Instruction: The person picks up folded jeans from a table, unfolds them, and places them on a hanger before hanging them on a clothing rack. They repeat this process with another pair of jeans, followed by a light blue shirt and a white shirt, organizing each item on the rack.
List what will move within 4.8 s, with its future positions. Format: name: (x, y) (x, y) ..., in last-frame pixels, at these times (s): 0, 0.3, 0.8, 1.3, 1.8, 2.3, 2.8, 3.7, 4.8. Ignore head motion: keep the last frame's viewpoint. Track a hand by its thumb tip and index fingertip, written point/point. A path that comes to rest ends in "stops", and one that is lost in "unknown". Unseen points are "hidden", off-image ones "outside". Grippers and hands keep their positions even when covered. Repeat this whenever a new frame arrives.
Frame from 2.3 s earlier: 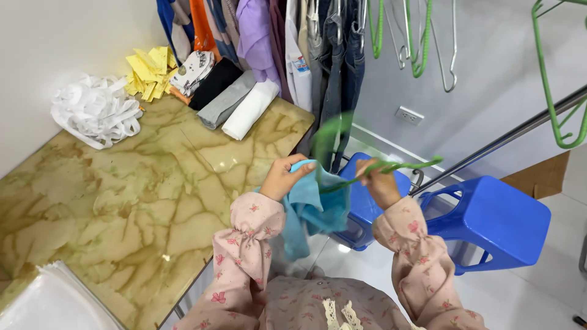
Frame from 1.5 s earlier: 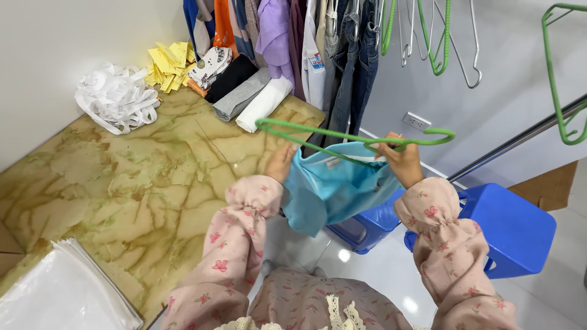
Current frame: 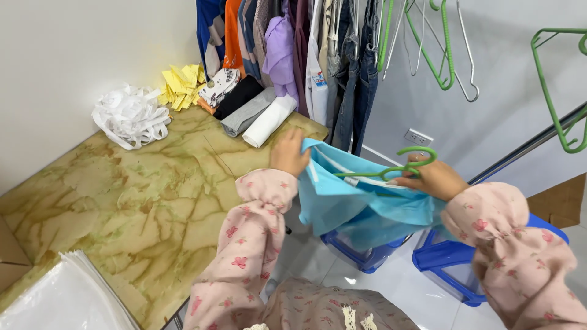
light blue polo shirt: (362, 206) (367, 216) (356, 213) (347, 205) (331, 197) (348, 202) (391, 207) (365, 151) (367, 115)
green plastic hanger: (385, 172) (377, 165) (371, 165) (365, 163) (338, 148) (363, 148) (388, 133) (382, 54) (370, 21)
dark blue jeans on a wire hanger: (365, 82) (365, 82) (365, 82) (365, 82) (365, 82) (365, 82) (365, 82) (372, 25) (379, 16)
left hand: (308, 150)/(302, 140) (353, 172)/(342, 173) (339, 174)/(324, 170) (337, 176)/(325, 167) (315, 159)/(306, 155) (314, 139)/(313, 136) (333, 114)/(338, 111) (369, 46)/(371, 54) (373, 42)/(364, 53)
right hand: (391, 182)/(408, 180) (371, 167)/(392, 171) (398, 178)/(398, 162) (393, 174)/(403, 161) (374, 167)/(378, 155) (388, 169)/(388, 164) (399, 160)/(399, 157) (375, 82)/(381, 90) (374, 48)/(376, 49)

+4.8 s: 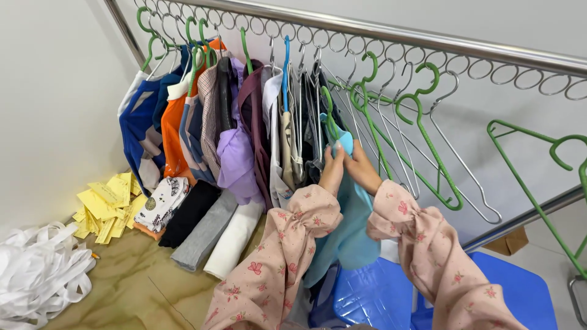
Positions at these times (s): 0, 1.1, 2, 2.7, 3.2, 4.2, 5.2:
light blue polo shirt: (349, 220) (338, 235) (345, 198) (349, 187) (344, 211) stops
green plastic hanger: (331, 124) (327, 135) (325, 76) (335, 76) (331, 84) (331, 84) hidden
white T-shirt: (234, 238) (234, 238) (234, 238) (234, 238) (234, 238) (234, 238) (256, 217)
dark blue jeans on a wire hanger: (338, 115) (346, 129) (357, 192) (358, 183) (353, 186) (369, 217) (369, 217)
left hand: (338, 144)/(328, 146) (337, 161)/(328, 153) (331, 106)/(320, 95) (340, 109)/(331, 96) (348, 150)/(325, 142) (286, 250)/(286, 237) outside
right hand: (342, 151)/(343, 150) (356, 160)/(342, 150) (360, 166)/(357, 137) (357, 166)/(356, 139) (349, 164)/(362, 135) (338, 235)/(336, 214) (238, 224)/(269, 215)

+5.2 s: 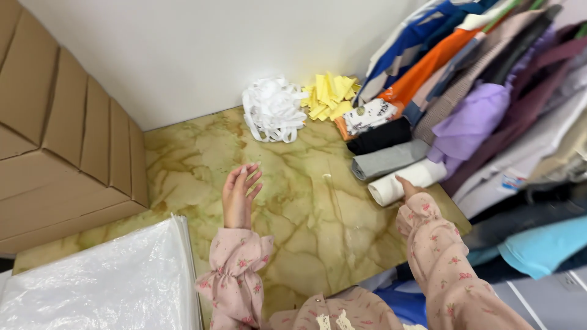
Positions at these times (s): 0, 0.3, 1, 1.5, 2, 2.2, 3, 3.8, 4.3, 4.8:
white T-shirt: (406, 182) (400, 186) (338, 218) (363, 245) (422, 263) (401, 269) (399, 282) (440, 318) (384, 324) (406, 327)
left hand: (245, 170)/(248, 167) (254, 177)/(256, 176) (343, 216)/(335, 212) (337, 243)/(324, 235) (365, 246)/(359, 243) (380, 240)/(381, 238) (438, 299)/(393, 246) (373, 258)/(368, 253) (390, 285)/(393, 281) (436, 297)/(405, 271)
right hand: (392, 174)/(418, 188) (386, 187)/(403, 196) (347, 229)/(349, 201) (399, 232)/(390, 224) (504, 242)/(495, 228) (454, 265)/(481, 236) (400, 261)/(406, 222) (507, 320)/(468, 255) (401, 314)/(391, 286) (395, 275)/(386, 270)

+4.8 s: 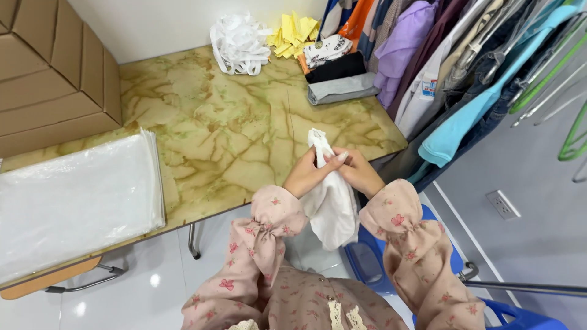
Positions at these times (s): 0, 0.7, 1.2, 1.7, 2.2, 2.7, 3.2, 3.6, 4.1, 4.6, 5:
white T-shirt: (330, 197) (397, 180) (414, 183) (416, 140) (429, 126) (420, 137) (398, 172) (365, 227) (319, 200) (336, 204) (350, 204)
green plastic hanger: (546, 78) (546, 78) (546, 78) (546, 78) outside outside outside outside (528, 147) (545, 176) (401, 180)
left hand: (345, 159)/(332, 155) (379, 126)/(382, 127) (420, 105)/(422, 106) (452, 54)/(454, 61) (457, 52)/(458, 62) (433, 65)/(427, 70) (380, 106)/(378, 107) (371, 161)/(370, 157) (369, 174)/(366, 169) (378, 177)/(371, 173) (388, 135)/(393, 137)
right hand: (326, 162)/(320, 158) (468, 169)/(463, 165) (488, 147)/(483, 147) (527, 104)/(561, 82) (543, 93)/(548, 100) (563, 90)/(569, 100) (511, 149)/(524, 144) (494, 194)/(518, 186) (513, 197)/(486, 189) (523, 209)/(483, 204) (410, 197)/(403, 206)

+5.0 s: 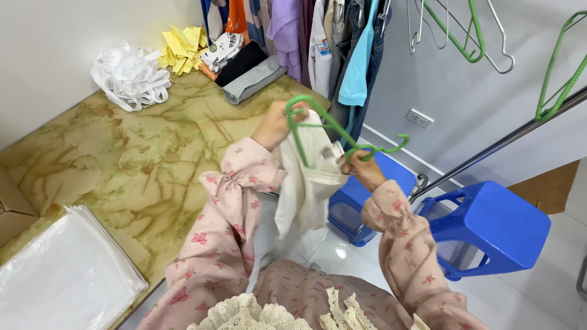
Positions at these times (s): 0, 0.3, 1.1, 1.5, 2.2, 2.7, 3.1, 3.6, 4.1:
white T-shirt: (307, 179) (315, 187) (334, 181) (341, 186) (351, 202) (358, 186) (353, 192) (335, 178) (374, 188)
green plastic hanger: (330, 138) (333, 125) (355, 133) (354, 135) (380, 145) (394, 145) (376, 148) (346, 112) (376, 115)
left hand: (307, 108)/(312, 108) (298, 124)/(304, 115) (295, 147)/(297, 141) (304, 146)/(299, 142) (311, 168)/(321, 142) (311, 149)/(313, 132) (325, 151)/(324, 148) (301, 118)/(297, 113) (331, 116)/(330, 100)
right hand: (350, 150)/(348, 159) (369, 141)/(371, 137) (391, 124)/(401, 144) (388, 131)/(405, 145) (389, 125)/(392, 132) (405, 127)/(404, 132) (378, 131)/(383, 142) (428, 177)/(426, 165) (421, 166)/(411, 149)

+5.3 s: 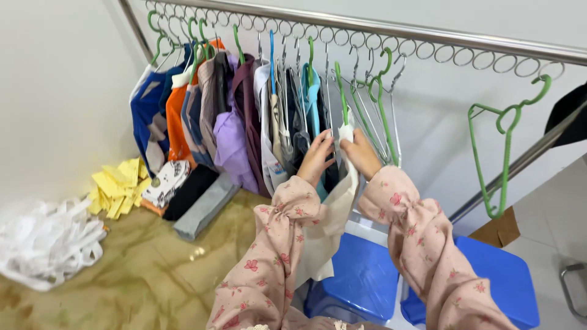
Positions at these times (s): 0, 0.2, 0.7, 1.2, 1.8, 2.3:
white T-shirt: (332, 211) (329, 189) (331, 185) (340, 189) (337, 181) (337, 181)
green plastic hanger: (343, 103) (336, 87) (335, 81) (343, 91) (337, 92) (337, 92)
left hand: (330, 136)/(330, 130) (333, 124)/(331, 120) (329, 115)/(332, 119) (326, 129)/(332, 129) (323, 171)/(331, 163) (261, 267)/(273, 259)
right hand: (340, 141)/(345, 139) (339, 125)/(342, 125) (331, 123)/(334, 121) (341, 134)/(347, 125) (339, 170)/(352, 155) (344, 236)/(344, 232)

